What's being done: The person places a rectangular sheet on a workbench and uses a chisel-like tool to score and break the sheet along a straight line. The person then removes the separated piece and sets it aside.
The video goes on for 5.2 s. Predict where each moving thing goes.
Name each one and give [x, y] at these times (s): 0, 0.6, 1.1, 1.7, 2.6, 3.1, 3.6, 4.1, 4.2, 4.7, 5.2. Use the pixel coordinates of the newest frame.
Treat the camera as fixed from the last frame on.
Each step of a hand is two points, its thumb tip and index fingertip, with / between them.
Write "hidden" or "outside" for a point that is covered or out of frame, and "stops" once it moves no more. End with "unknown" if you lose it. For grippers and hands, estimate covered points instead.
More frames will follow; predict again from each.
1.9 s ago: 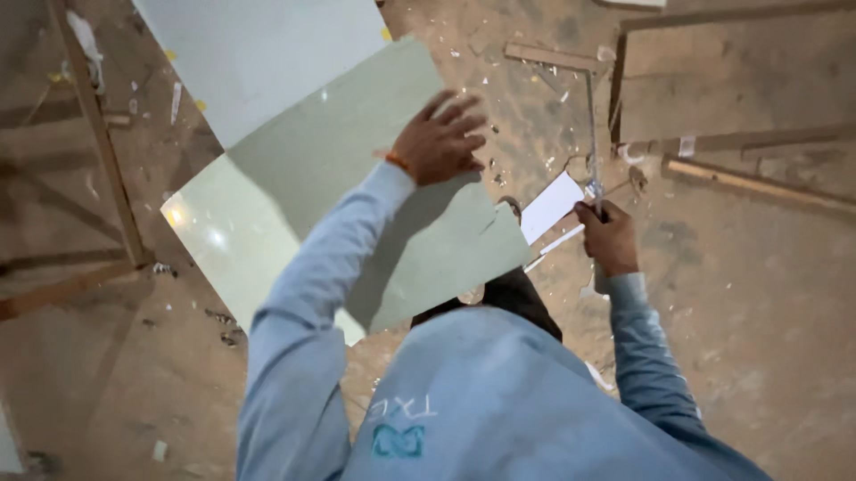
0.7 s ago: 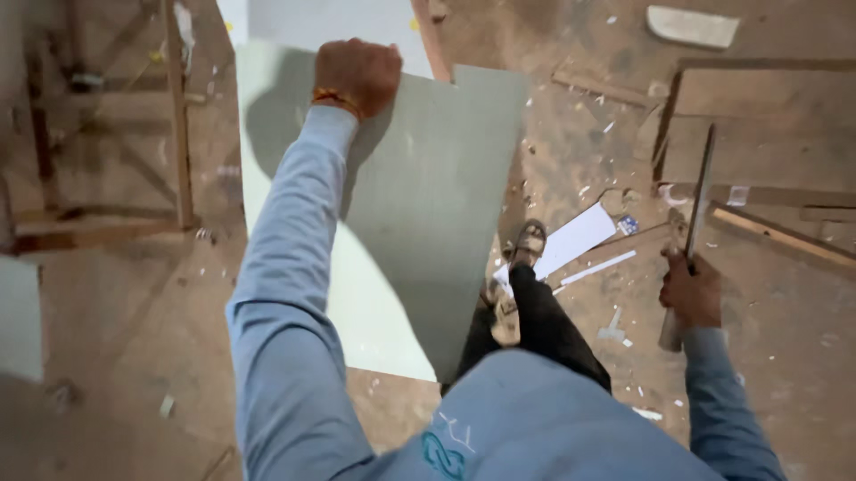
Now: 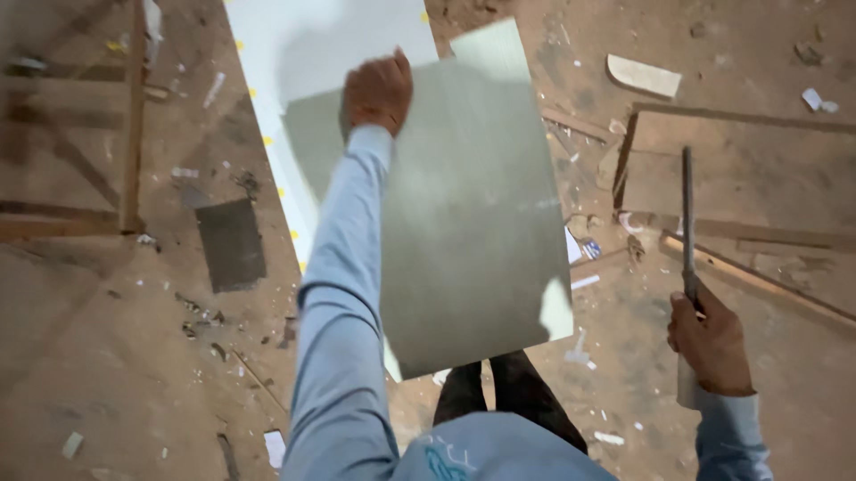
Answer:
pale green laminated board: [435, 207] [415, 207] [416, 218] [416, 217] [416, 221] [414, 213] [420, 218] [411, 201] [413, 198] [411, 204] [409, 204]
long metal file with handle: [689, 267] [486, 134] [484, 146] [573, 164] [504, 151] [508, 188] [501, 168] [494, 179] [497, 179] [494, 185] [509, 209]
left hand: [402, 54]/[394, 80] [427, 68]/[411, 67] [432, 75]/[417, 71] [432, 79]/[418, 73] [434, 71]/[420, 67] [435, 70]/[420, 68] [428, 73]/[413, 73] stops
right hand: [675, 294]/[669, 291] [490, 144]/[486, 127] [486, 144]/[485, 132] [575, 165]/[565, 161] [498, 146]/[492, 138] [504, 182]/[498, 168] [498, 163]/[493, 150] [493, 181]/[490, 160] [493, 179]/[491, 159] [486, 167]/[480, 156] [505, 206]/[494, 188]

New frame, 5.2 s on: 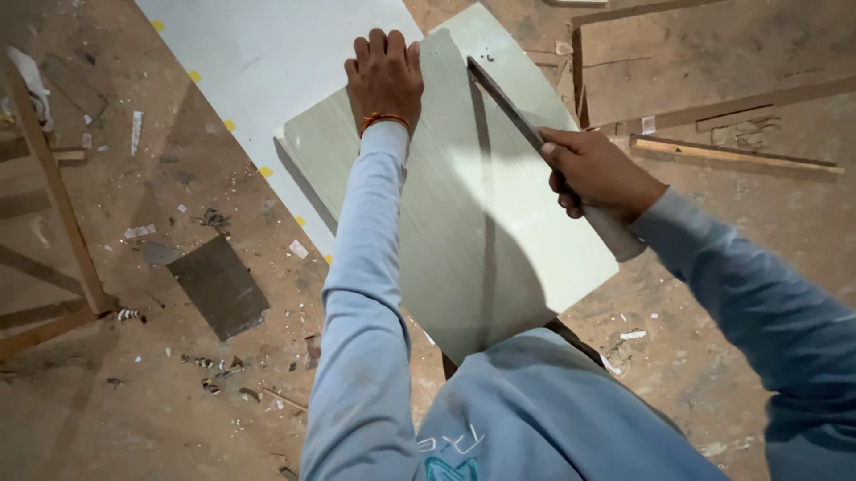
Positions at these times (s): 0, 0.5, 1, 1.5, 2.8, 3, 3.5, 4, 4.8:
pale green laminated board: [435, 187] [433, 190] [431, 184] [431, 182] [434, 186] [435, 176] [448, 172] [460, 177] [441, 178]
long metal file with handle: [548, 152] [569, 163] [558, 187] [540, 186] [511, 210] [509, 204] [559, 244] [585, 232] [549, 147]
left hand: [413, 43]/[398, 49] [410, 52]/[396, 58] [413, 52]/[396, 56] [407, 52]/[391, 58] [376, 62]/[364, 78] [380, 59]/[370, 73] [386, 44]/[377, 42] [388, 54]/[379, 66] [421, 58]/[405, 66]
right hand: [545, 150]/[524, 138] [565, 155]/[545, 153] [536, 164]/[520, 163] [523, 173]/[512, 163] [510, 213]/[504, 197] [511, 216]/[502, 204] [566, 257]/[559, 244] [597, 250]/[586, 234] [555, 152]/[534, 141]

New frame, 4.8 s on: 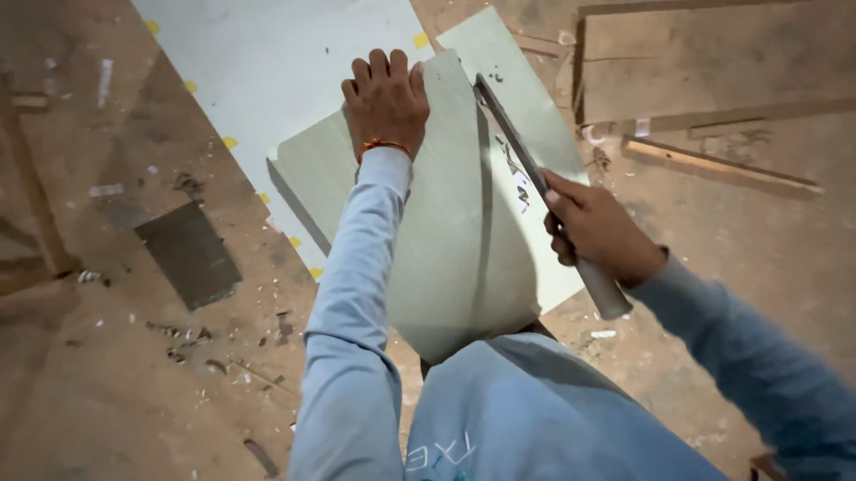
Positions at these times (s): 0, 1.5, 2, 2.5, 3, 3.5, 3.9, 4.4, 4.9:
pale green laminated board: [425, 200] [422, 210] [427, 206] [430, 206] [429, 206] [434, 201] [432, 188] [430, 194] [439, 183]
long metal file with handle: [543, 190] [518, 189] [554, 163] [542, 226] [560, 248] [646, 306] [521, 115] [497, 125] [504, 121]
left hand: [415, 68]/[397, 73] [420, 70]/[400, 69] [419, 76]/[399, 78] [421, 72]/[399, 72] [418, 69]/[397, 70] [422, 58]/[401, 57] [427, 54]/[407, 52] [429, 52]/[408, 55] [438, 45]/[418, 50]
right hand: [549, 199]/[528, 179] [516, 189]/[505, 181] [553, 182]/[541, 156] [544, 239]/[533, 216] [548, 229]/[533, 224] [651, 313]/[633, 318] [544, 144]/[540, 132] [516, 139]/[509, 135] [520, 133]/[509, 126]

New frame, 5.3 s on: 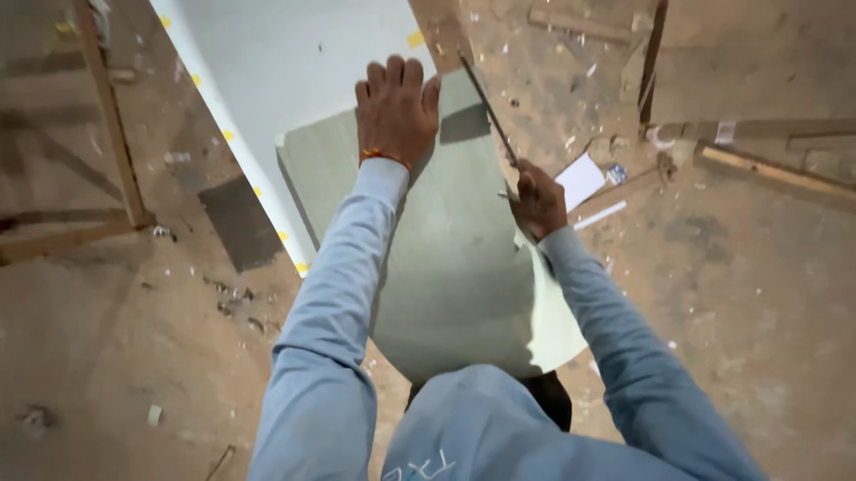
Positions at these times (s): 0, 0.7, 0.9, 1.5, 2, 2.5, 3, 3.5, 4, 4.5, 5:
pale green laminated board: [421, 224] [433, 226] [429, 222] [431, 233] [417, 233] [411, 238] [371, 176] [368, 234] [345, 293] [326, 271] [343, 218]
long metal file with handle: [510, 155] [510, 129] [497, 128] [536, 175] [688, 163] [634, 291] [648, 299] [565, 288] [440, 316] [537, 304] [532, 300]
pale green laminate offcut: hidden hidden hidden hidden hidden hidden hidden hidden [464, 219] [422, 177] [442, 133]
left hand: [438, 83]/[419, 81] [439, 84]/[421, 82] [439, 81]/[420, 79] [440, 82]/[423, 78] [424, 117]/[418, 99] [462, 194]/[441, 169] [345, 83]/[323, 89] [331, 162]/[320, 175] [329, 223]/[318, 224] [340, 202]/[332, 205] [378, 180]/[360, 172]
right hand: [523, 174]/[519, 162] [529, 153]/[526, 143] [510, 145]/[510, 138] [535, 177]/[528, 168] [692, 177]/[660, 178] [635, 313]/[608, 306] [643, 330]/[620, 319] [569, 326]/[546, 317] [441, 351]/[445, 317] [505, 316]/[512, 326] [514, 300]/[516, 299]

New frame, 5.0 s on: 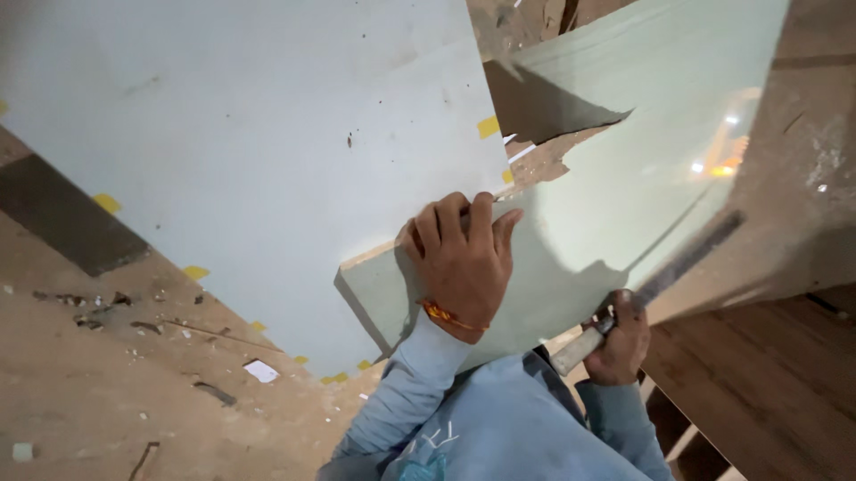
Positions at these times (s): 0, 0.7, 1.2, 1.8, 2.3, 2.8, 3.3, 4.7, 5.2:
pale green laminated board: [475, 274] [466, 245] [479, 246] [470, 249] [468, 247] [451, 268] [461, 293] [518, 323] [521, 312]
long metal file with handle: [649, 291] [687, 280] [587, 258] [577, 265] [557, 223] [579, 296] [563, 285] [641, 376] [668, 371]
pale green laminate offcut: [662, 134] [664, 144] [653, 145] [643, 161] [624, 196] [603, 197] [581, 221] [619, 176] [616, 171]
left hand: [518, 207]/[486, 198] [532, 194]/[519, 177] [542, 192]/[529, 182] [536, 195]/[530, 181] [549, 177]/[534, 167] [516, 183]/[501, 174] [513, 200]/[498, 191] [553, 203]/[532, 200] [541, 201]/[522, 197]
right hand: [626, 295]/[622, 290] [653, 307]/[660, 283] [607, 314]/[596, 266] [593, 319]/[588, 270] [562, 242]/[553, 205] [593, 331]/[580, 287] [574, 315]/[563, 272] [659, 411]/[647, 366] [684, 408]/[670, 360]

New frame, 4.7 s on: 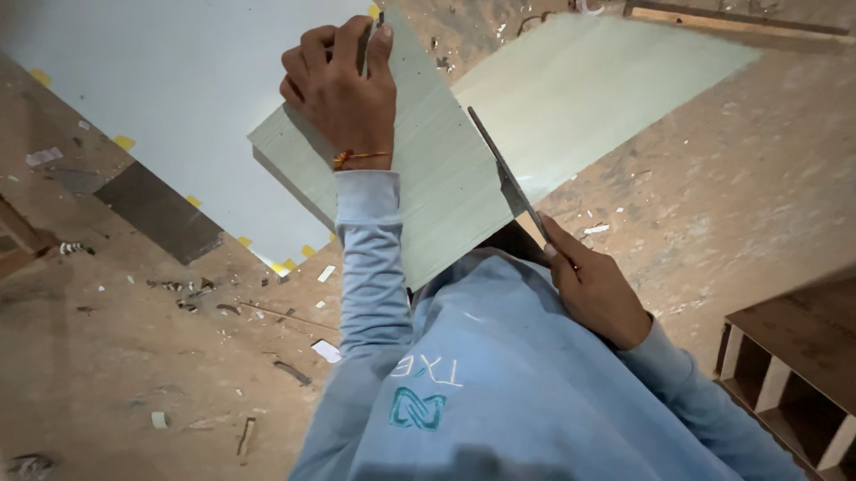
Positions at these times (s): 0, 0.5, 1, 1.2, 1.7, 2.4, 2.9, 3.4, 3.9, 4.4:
pale green laminated board: [395, 160] [398, 152] [390, 148] [380, 143] [390, 154] [394, 137] [389, 130] [394, 92] [392, 100] [396, 108]
long metal file with handle: [535, 220] [552, 205] [509, 168] [499, 173] [508, 192] [525, 187] [556, 144] [476, 70] [477, 83] [484, 117]
pale green laminate offcut: [588, 94] [586, 89] [564, 112] [551, 132] [564, 115] [558, 135] [539, 106] [486, 78] stops
left hand: [389, 27]/[369, 26] [381, 29]/[363, 27] [381, 22]/[367, 23] [380, 12]/[364, 15] [381, 22]/[367, 26] [390, 6]/[375, 11] [386, 1]/[374, 7] outside outside outside
right hand: [551, 250]/[545, 214] [565, 237]/[559, 198] [526, 207]/[518, 166] [510, 201]/[507, 163] [520, 213]/[511, 175] [533, 206]/[528, 173] [563, 162]/[558, 148] [495, 74]/[485, 78] [485, 81]/[480, 108] [495, 125]/[493, 145]

